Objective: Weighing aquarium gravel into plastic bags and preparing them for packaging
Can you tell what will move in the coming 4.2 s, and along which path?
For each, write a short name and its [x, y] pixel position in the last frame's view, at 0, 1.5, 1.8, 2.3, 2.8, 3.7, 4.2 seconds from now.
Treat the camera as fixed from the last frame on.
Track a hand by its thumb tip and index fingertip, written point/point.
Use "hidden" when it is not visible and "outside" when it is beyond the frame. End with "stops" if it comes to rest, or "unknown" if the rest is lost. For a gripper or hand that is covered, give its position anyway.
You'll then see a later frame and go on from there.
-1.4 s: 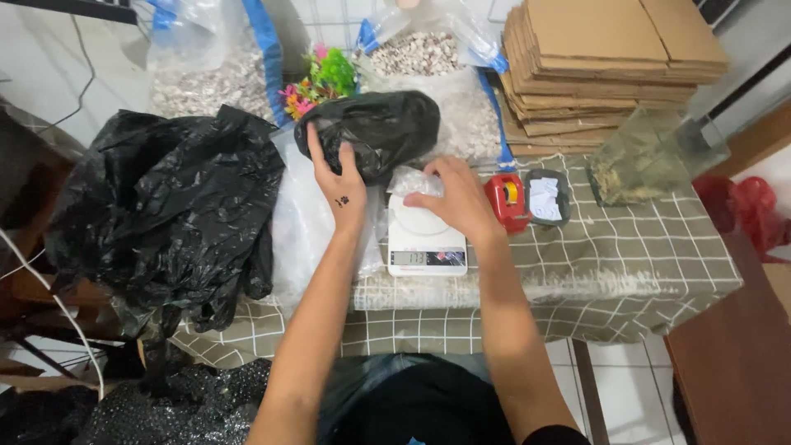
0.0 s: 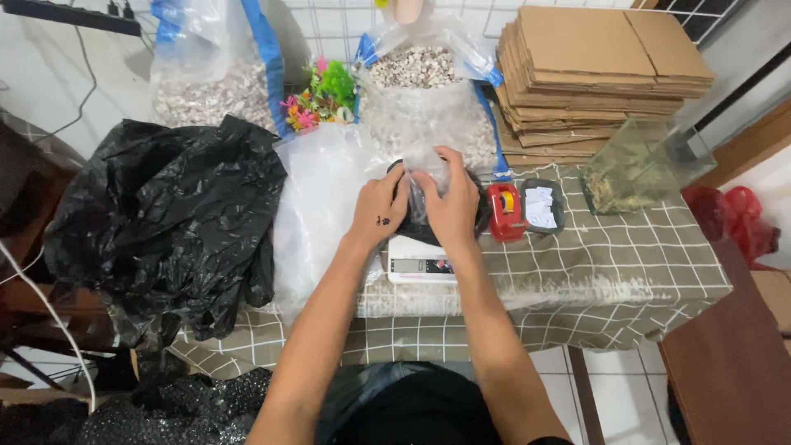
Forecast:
small black plastic bag: [426, 213] [427, 211] [427, 210] [423, 204] [420, 207] [425, 206] [444, 171]
left hand: [402, 178]/[413, 179] [405, 179]/[409, 168] [410, 186]/[410, 165] [428, 181]/[409, 148] [410, 172]/[404, 155] [423, 195]/[416, 181] [422, 182]/[424, 178]
right hand: [414, 174]/[436, 151] [437, 179]/[442, 155] [432, 186]/[439, 155] [420, 200]/[440, 145] [432, 190]/[443, 168] [432, 199]/[440, 174] [496, 148]/[501, 125]

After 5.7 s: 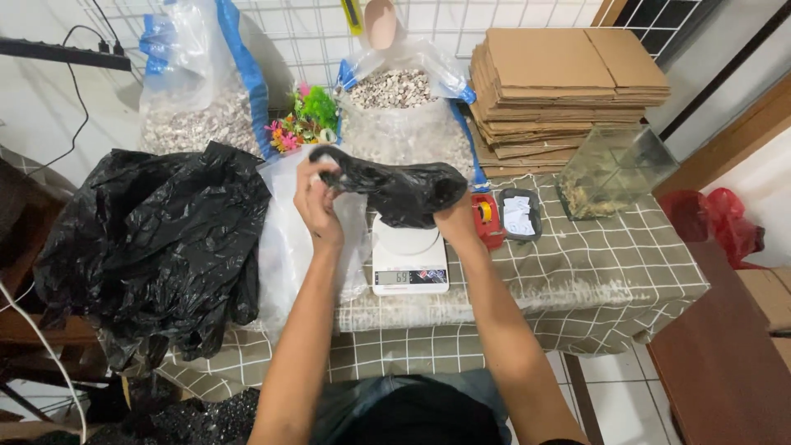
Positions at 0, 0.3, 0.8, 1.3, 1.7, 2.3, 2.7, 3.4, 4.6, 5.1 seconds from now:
small black plastic bag: [402, 188] [411, 172] [424, 172] [410, 175] [416, 174] [398, 167] [410, 179] [387, 167] [391, 165] [396, 181]
left hand: [315, 178]/[331, 168] [367, 182]/[323, 139] [418, 229]/[406, 199] [390, 208]/[381, 210] [390, 203]/[387, 212] [383, 188]/[389, 191] [424, 212]/[414, 187] [403, 191]/[396, 170] [342, 155]/[330, 153] [297, 170]/[307, 176]
right hand: [433, 187]/[430, 188] [449, 181]/[447, 178] [455, 185]/[455, 185] [444, 180]/[438, 178] [457, 181]/[448, 180] [414, 185]/[419, 180] [436, 181]/[441, 159] [427, 150]/[421, 152] [407, 175]/[426, 159] [438, 176]/[446, 161]

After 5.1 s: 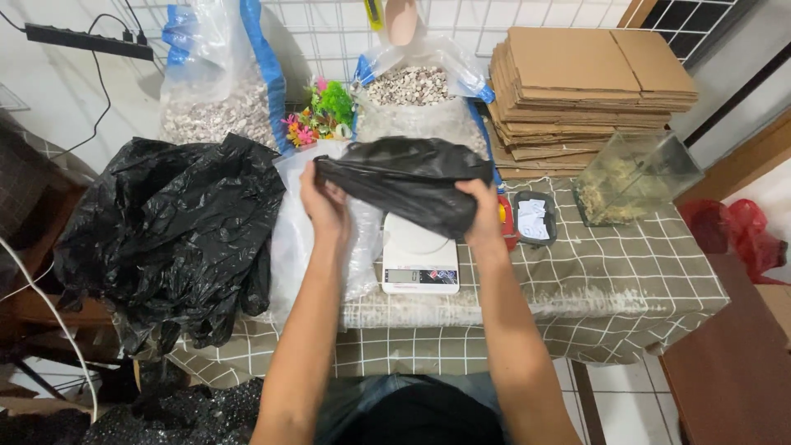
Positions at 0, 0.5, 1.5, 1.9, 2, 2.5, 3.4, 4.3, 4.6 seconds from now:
small black plastic bag: [410, 180] [407, 203] [460, 142] [450, 138] [432, 135] [415, 140] [386, 143] [398, 161] [462, 135]
left hand: [312, 165]/[321, 172] [348, 169]/[353, 137] [421, 176]/[413, 186] [447, 184]/[418, 159] [436, 176]/[430, 164] [421, 182]/[414, 194] [395, 178]/[387, 169] [363, 146]/[388, 141] [393, 161]/[384, 139]
right hand: [453, 177]/[462, 162] [437, 197]/[440, 180] [493, 146]/[481, 136] [454, 178]/[461, 158] [442, 177]/[446, 160] [451, 159]/[465, 160] [416, 185]/[419, 172] [422, 180]/[419, 172] [455, 164]/[478, 142]

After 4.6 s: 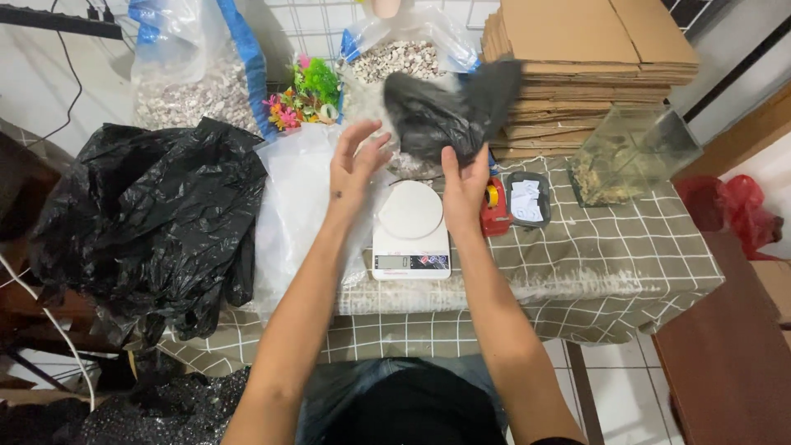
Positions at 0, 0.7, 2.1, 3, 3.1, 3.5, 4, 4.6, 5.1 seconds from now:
small black plastic bag: [451, 115] [417, 131] [389, 171] [459, 111] [462, 108] [435, 92] [408, 118] [377, 137] [373, 136]
left hand: [378, 144]/[369, 120] [406, 167]/[390, 137] [390, 166]/[379, 141] [426, 186]/[419, 156] [421, 180]/[416, 151] [398, 158]/[393, 134] [408, 168]/[412, 147] [415, 172]/[406, 161] [401, 160]/[388, 152]
right hand: [443, 146]/[468, 121] [414, 168]/[429, 138] [385, 209]/[387, 185] [438, 157]/[446, 150] [444, 153]/[461, 140] [432, 149]/[444, 130] [436, 151]/[430, 138] [420, 167]/[404, 158] [406, 169]/[417, 145]

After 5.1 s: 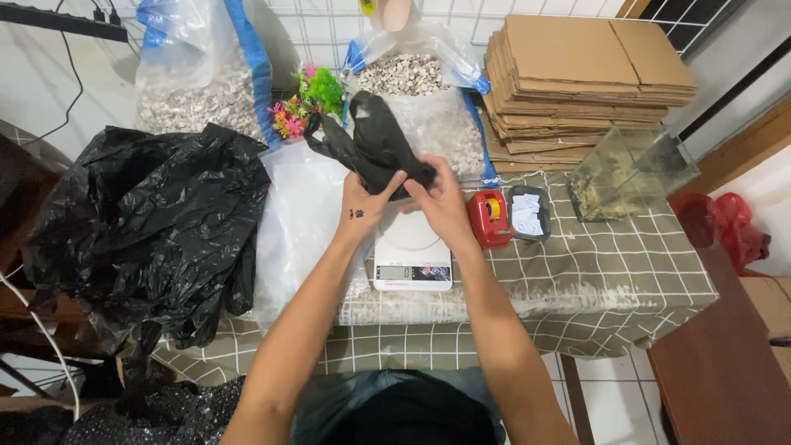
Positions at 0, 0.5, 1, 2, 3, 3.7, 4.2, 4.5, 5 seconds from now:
small black plastic bag: [377, 148] [373, 154] [374, 160] [403, 182] [427, 191] [426, 190] [413, 204] [412, 211] [390, 192]
left hand: [404, 172]/[391, 163] [410, 177]/[405, 172] [405, 175]/[386, 149] [422, 186]/[418, 173] [418, 215]/[405, 192] [421, 228]/[414, 221] [418, 228]/[415, 217] [411, 213]/[397, 203] [385, 189]/[375, 182]
right hand: [409, 181]/[420, 158] [406, 185]/[402, 169] [402, 195]/[410, 171] [398, 213]/[402, 195] [434, 183]/[438, 165] [424, 180]/[433, 174] [406, 196]/[412, 186] [405, 202]/[406, 195] [392, 216]/[425, 173]

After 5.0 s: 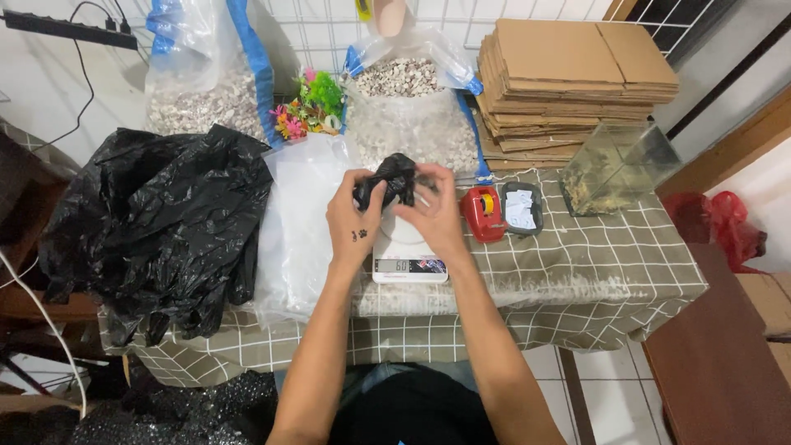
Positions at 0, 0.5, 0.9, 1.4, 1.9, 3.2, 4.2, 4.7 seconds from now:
small black plastic bag: [387, 184] [404, 192] [411, 203] [415, 205] [409, 195] stops
flattened cardboard box: [585, 52] [585, 52] [585, 52] [585, 52] [585, 52] [434, 42] [407, 137] [392, 138]
left hand: [383, 182]/[373, 177] [393, 195]/[396, 189] [399, 208]/[396, 209] [411, 205]/[411, 189] [428, 163]/[431, 147] [345, 120]/[347, 112] [308, 148]/[272, 124] [307, 156]/[272, 127]
right hand: [390, 209]/[421, 168] [404, 211]/[397, 211] [409, 210]/[420, 184] [421, 217]/[422, 193] [483, 109]/[493, 88] [384, 158]/[385, 155] [491, 133]/[508, 104] [508, 135]/[471, 113]

